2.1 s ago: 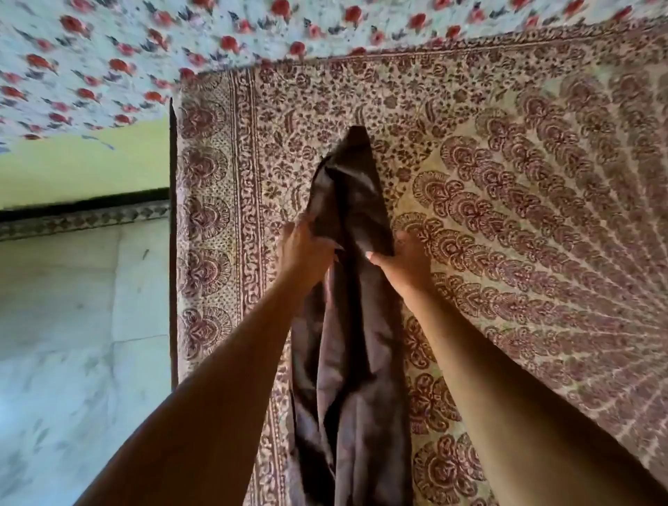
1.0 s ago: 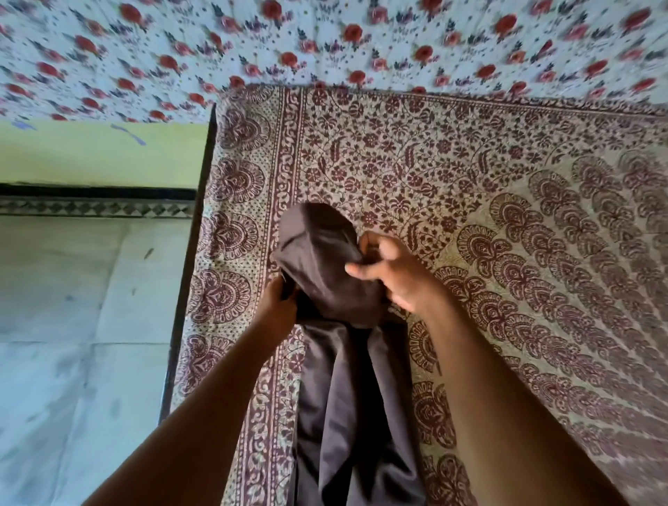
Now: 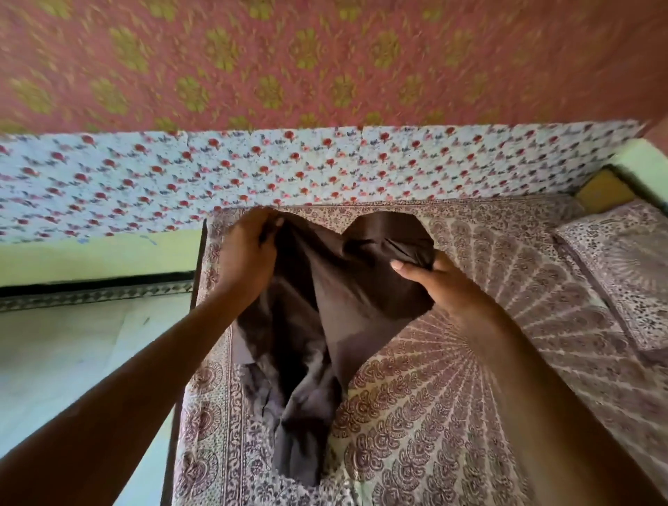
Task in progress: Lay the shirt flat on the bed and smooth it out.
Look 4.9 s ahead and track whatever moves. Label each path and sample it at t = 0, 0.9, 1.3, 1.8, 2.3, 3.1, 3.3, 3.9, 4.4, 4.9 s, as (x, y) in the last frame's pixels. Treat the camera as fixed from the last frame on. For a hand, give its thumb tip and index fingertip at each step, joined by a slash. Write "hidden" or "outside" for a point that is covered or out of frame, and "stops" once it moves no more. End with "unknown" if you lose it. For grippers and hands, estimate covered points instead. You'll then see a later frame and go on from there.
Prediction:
dark brown long-sleeved shirt: (318, 323) (603, 381) (632, 445) outside outside (529, 371) (491, 344) (433, 322) (436, 336) (438, 338)
left hand: (273, 220)/(281, 218) (566, 124)/(511, 144) (563, 283)/(538, 272) (626, 344)/(572, 370) outside (422, 292)/(420, 294) (397, 268)/(392, 269) (362, 260)/(360, 260) (418, 322)/(405, 305) (412, 367)/(390, 353)
right hand: (393, 269)/(383, 261) outside outside outside outside (578, 278)/(569, 271) (535, 261)/(530, 256) (464, 246)/(467, 242) (440, 319)/(440, 301) (479, 349)/(483, 332)

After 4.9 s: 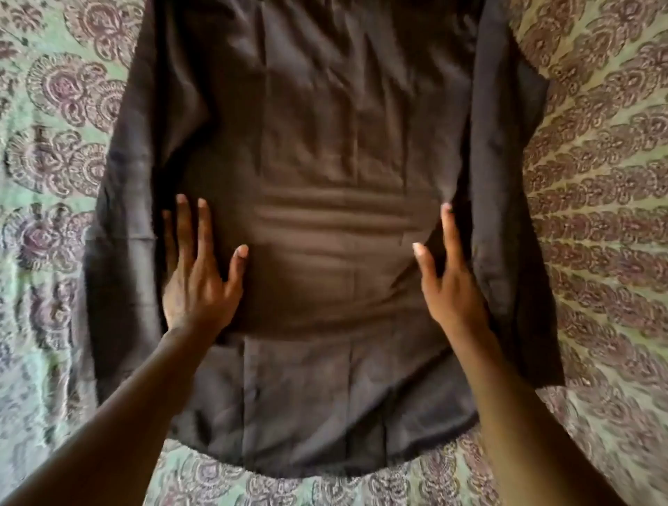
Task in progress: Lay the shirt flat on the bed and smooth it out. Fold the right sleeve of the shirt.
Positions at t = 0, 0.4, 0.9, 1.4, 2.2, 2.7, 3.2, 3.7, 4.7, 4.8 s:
dark brown long-sleeved shirt: (329, 198) (323, 225) (314, 241) (304, 277) (305, 272) (299, 256) (302, 249) (313, 239) (337, 212) (346, 206)
left hand: (241, 250)/(199, 209) (240, 328)/(205, 289) (168, 393)/(135, 375) (160, 440)/(144, 418) (262, 385)/(249, 346) (255, 390)/(228, 352) (251, 390)/(227, 350) (296, 334)/(288, 288) (419, 291)/(393, 219) (441, 262)/(418, 211)
right hand: (418, 242)/(451, 206) (425, 334)/(453, 310) (487, 404)/(512, 406) (465, 437)/(482, 418) (329, 396)/(359, 358) (461, 413)/(516, 397) (432, 388)/(471, 359) (363, 356)/(382, 315) outside (664, 257)/outside

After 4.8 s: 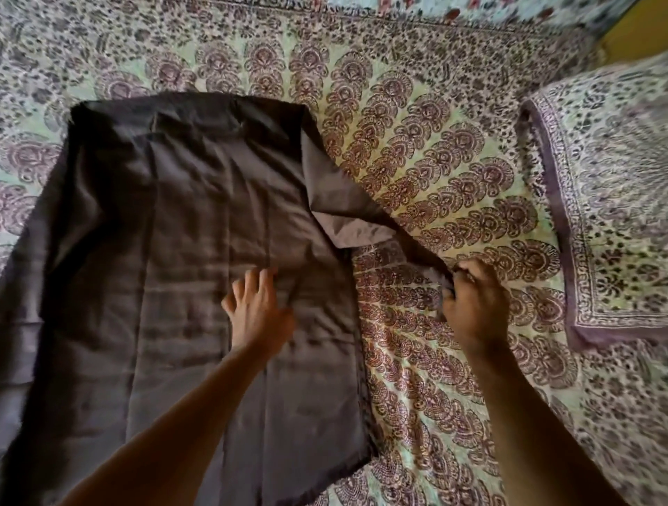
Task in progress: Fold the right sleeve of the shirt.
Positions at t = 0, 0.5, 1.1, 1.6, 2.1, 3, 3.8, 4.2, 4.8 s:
dark brown long-sleeved shirt: (204, 276) (229, 269) (293, 229) (316, 212) (324, 210) (273, 240) (238, 244) (235, 240) (263, 221)
left hand: (290, 312)/(272, 275) (368, 216)/(389, 200) (431, 161)/(433, 163) (424, 149)/(422, 151) (424, 151)/(427, 138) (360, 172)/(358, 160) (324, 170)/(318, 144) (326, 169)/(320, 143) (404, 174)/(400, 148)
right hand: (445, 291)/(459, 282) (442, 294)/(451, 288) (528, 260)/(535, 256) (548, 206)/(570, 193) (580, 169)/(576, 163) (434, 201)/(433, 181) (376, 150)/(397, 132) (401, 164)/(421, 144) (435, 169)/(440, 148)

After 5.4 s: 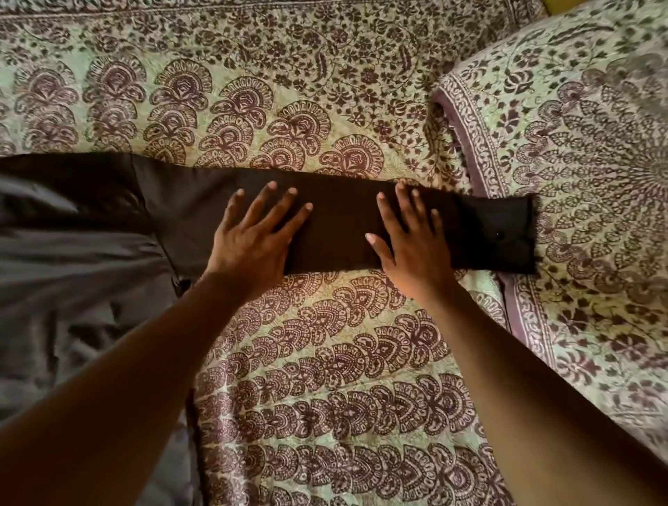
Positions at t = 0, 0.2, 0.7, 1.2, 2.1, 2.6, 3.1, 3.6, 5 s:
dark brown long-sleeved shirt: (57, 344) (76, 352) (108, 344) (106, 344) outside outside outside outside outside
left hand: (287, 242)/(305, 204) (323, 238)/(310, 201) (333, 247)/(313, 200) (332, 247)/(313, 200) (65, 314)/(73, 286) (73, 319)/(70, 278) (131, 480)/(119, 416) outside/(56, 469) outside
right hand: (372, 232)/(385, 192) (398, 237)/(408, 197) (425, 240)/(439, 200) (444, 241)/(469, 193) (134, 267)/(145, 215) (92, 344)/(112, 283) (122, 332)/(149, 287) outside/(173, 497) outside

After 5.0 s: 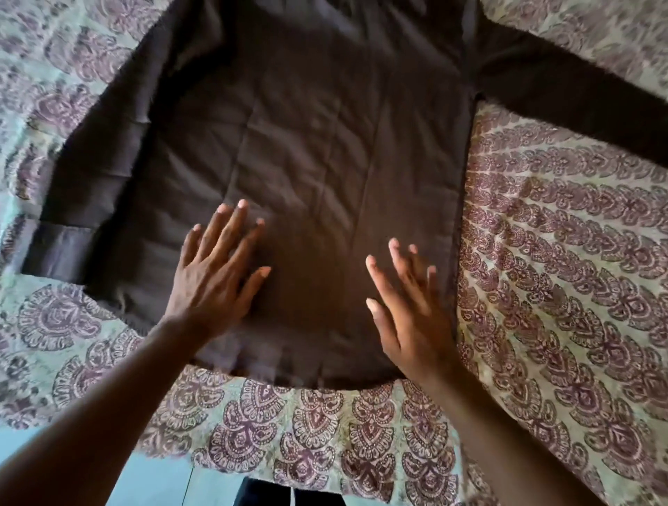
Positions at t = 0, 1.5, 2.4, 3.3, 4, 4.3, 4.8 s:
dark brown long-sleeved shirt: (308, 167) (275, 147) (290, 118) (303, 115) (282, 105) (256, 110) (254, 136)
left hand: (261, 267)/(252, 222) (167, 151)/(171, 119) (194, 95)/(190, 47) (189, 90)/(189, 49) (186, 92)/(190, 57) (176, 126)/(196, 93) (109, 289)/(145, 237)
right hand: (372, 298)/(373, 257) (177, 282)/(197, 226) (228, 157)/(242, 122) (227, 63)/(249, 26) (208, 163)/(243, 131) (154, 239)/(187, 200) (185, 224)/(224, 195)

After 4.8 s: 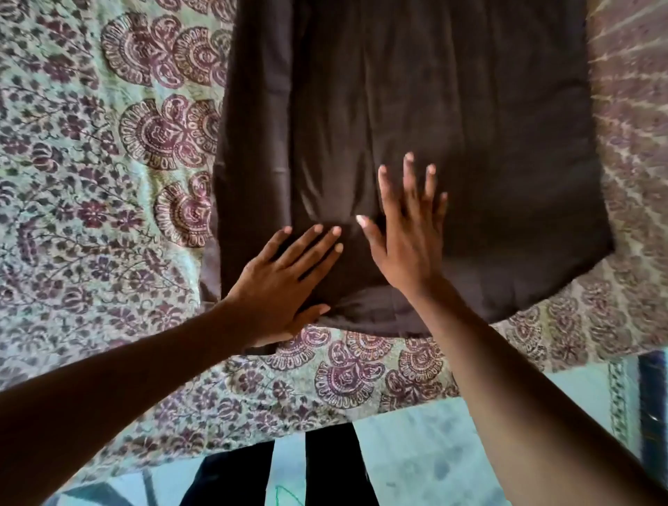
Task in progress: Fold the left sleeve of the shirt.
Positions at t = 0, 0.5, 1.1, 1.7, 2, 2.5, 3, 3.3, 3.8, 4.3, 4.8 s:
dark brown long-sleeved shirt: (433, 99) (436, 98) (414, 55) outside outside outside outside outside outside outside outside
left hand: (324, 300)/(331, 242) (265, 272)/(271, 220) (29, 113)/outside outside outside outside outside outside outside outside outside
right hand: (365, 215)/(387, 172) (349, 299)/(354, 263) (195, 95)/(211, 83) outside outside outside outside outside outside outside outside

